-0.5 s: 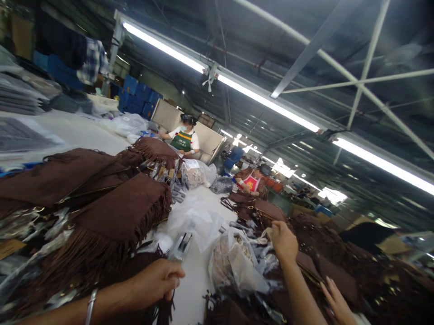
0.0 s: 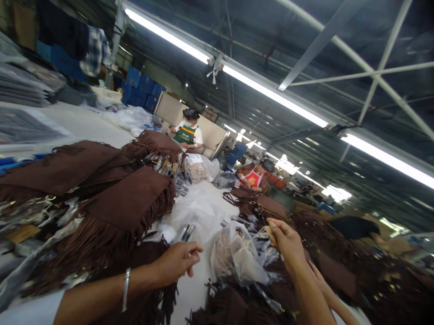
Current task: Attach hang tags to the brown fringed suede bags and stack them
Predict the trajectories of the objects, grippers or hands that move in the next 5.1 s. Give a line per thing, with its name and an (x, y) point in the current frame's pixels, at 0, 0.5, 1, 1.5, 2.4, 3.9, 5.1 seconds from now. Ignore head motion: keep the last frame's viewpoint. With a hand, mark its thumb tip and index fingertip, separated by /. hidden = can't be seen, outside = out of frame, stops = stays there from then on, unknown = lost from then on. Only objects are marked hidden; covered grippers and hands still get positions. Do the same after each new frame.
brown fringed suede bag: (139, 271) (139, 271) (139, 271) (139, 271) (139, 271) (124, 301) (118, 307)
kraft hang tag with string: (273, 235) (273, 255) (269, 269) (266, 285) (208, 312) outside outside
left hand: (199, 257)/(205, 252) (236, 244)/(248, 240) (246, 247)/(246, 249) (239, 233)/(243, 235) outside outside outside
right hand: (271, 222)/(268, 220) (272, 243)/(267, 240) (264, 261)/(260, 260) (261, 277)/(260, 282) (206, 281)/(206, 280) outside outside

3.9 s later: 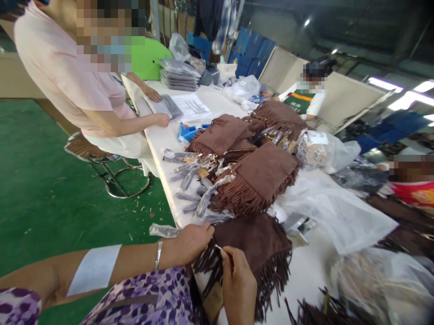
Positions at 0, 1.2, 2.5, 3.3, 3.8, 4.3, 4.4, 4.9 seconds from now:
kraft hang tag with string: (214, 301) (212, 295) (205, 299) (196, 274) (187, 257) (186, 258) (187, 257) (189, 261)
left hand: (205, 245)/(209, 239) (195, 246)/(200, 245) (202, 249)/(201, 240) (198, 234)/(198, 239) (196, 229)/(195, 233) (203, 238)/(200, 240) (202, 237)/(200, 240) (199, 246)/(198, 250)
right hand: (227, 256)/(223, 254) (219, 244)/(213, 248) (211, 242)/(207, 243) (215, 250)/(212, 242) (203, 242)/(198, 243) (203, 244)/(199, 248) (202, 245)/(199, 248) (205, 246)/(202, 249)

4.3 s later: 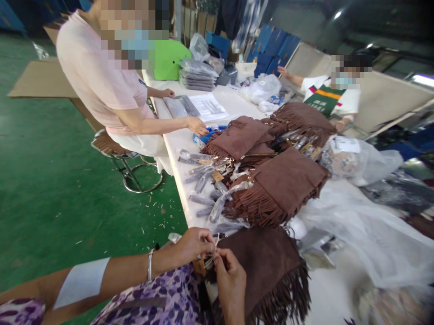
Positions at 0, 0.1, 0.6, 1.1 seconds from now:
kraft hang tag with string: (200, 266) (201, 265) (202, 269) (206, 274)
left hand: (218, 247)/(214, 248) (216, 246)/(214, 248) (214, 255)/(212, 260) (209, 251)/(219, 251)
right hand: (218, 253)/(213, 256) (217, 254)/(213, 257) (219, 255)/(216, 258) (209, 266)/(207, 273)

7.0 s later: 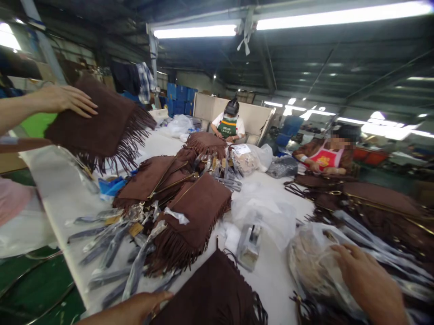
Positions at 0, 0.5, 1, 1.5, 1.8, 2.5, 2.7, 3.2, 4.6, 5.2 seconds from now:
brown fringed suede bag: (214, 298) (213, 308) (217, 311) (207, 308) (207, 308) (202, 308) (211, 301) (206, 321) outside outside
kraft hang tag with string: (340, 277) (341, 286) (342, 298) outside outside outside outside outside outside outside
left hand: outside/(175, 303) outside/(183, 306) outside/(207, 323) outside outside outside (148, 316)/(154, 306) outside/(155, 318) outside outside

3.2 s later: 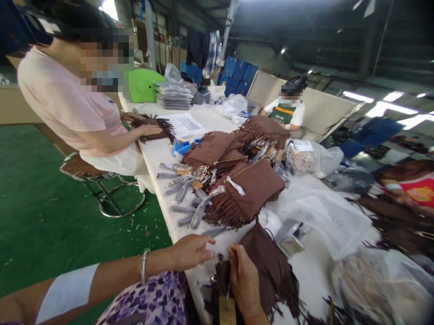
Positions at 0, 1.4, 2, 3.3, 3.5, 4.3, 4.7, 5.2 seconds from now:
brown fringed suede bag: (259, 269) (250, 277) (247, 278) (242, 281) (243, 278) (244, 275) (245, 276) (241, 279)
kraft hang tag with string: (227, 311) (202, 313) (196, 313) hidden hidden (203, 298) (203, 297) (192, 303)
left hand: (214, 260)/(217, 248) (196, 282)/(196, 281) (190, 280)/(195, 279) (190, 279)/(187, 282) (186, 276)/(190, 274) (198, 276)/(199, 278) stops
right hand: (231, 254)/(227, 254) (218, 278)/(212, 280) (206, 284)/(201, 288) (203, 287)/(198, 280) (211, 285)/(207, 279) (206, 274)/(204, 277) (208, 273)/(204, 277) (207, 283)/(203, 285)

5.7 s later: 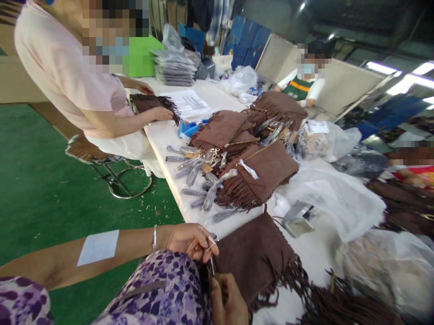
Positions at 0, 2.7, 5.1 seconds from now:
brown fringed suede bag: (256, 258) (225, 130) (264, 123)
left hand: (207, 249)/(217, 255) (231, 110)/(229, 115) unknown

